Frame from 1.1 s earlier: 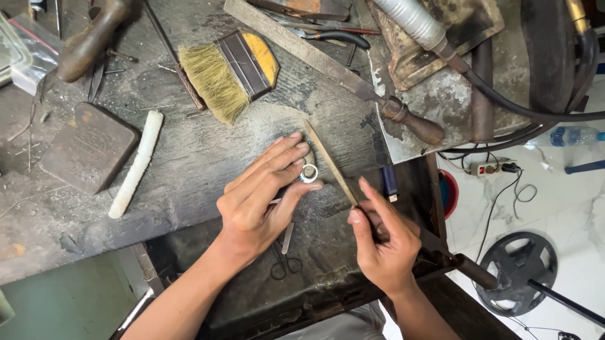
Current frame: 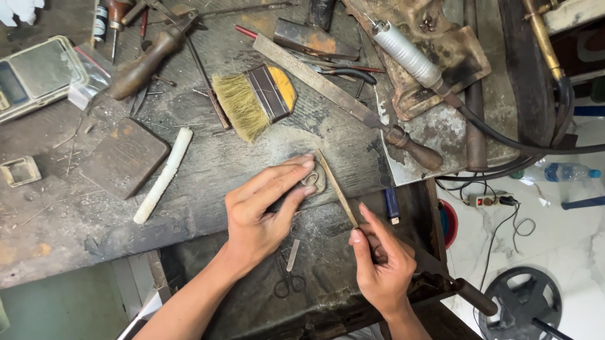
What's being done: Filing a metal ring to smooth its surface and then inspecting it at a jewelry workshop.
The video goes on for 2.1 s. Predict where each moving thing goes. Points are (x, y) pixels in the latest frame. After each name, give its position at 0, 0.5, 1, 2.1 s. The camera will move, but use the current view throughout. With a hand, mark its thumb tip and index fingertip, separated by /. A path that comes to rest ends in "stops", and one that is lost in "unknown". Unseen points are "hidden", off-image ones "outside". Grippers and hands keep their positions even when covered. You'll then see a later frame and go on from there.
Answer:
small silver ring: (310, 178) (311, 186) (329, 181) (329, 178)
slim hand file: (337, 189) (339, 189) (344, 188) (340, 202)
left hand: (314, 188)/(311, 169) (318, 192)/(308, 177) (344, 196)/(331, 173) (330, 185)/(335, 172)
right hand: (355, 234)/(365, 210) (356, 233)/(364, 210) (360, 229)/(361, 210) (357, 234)/(357, 221)

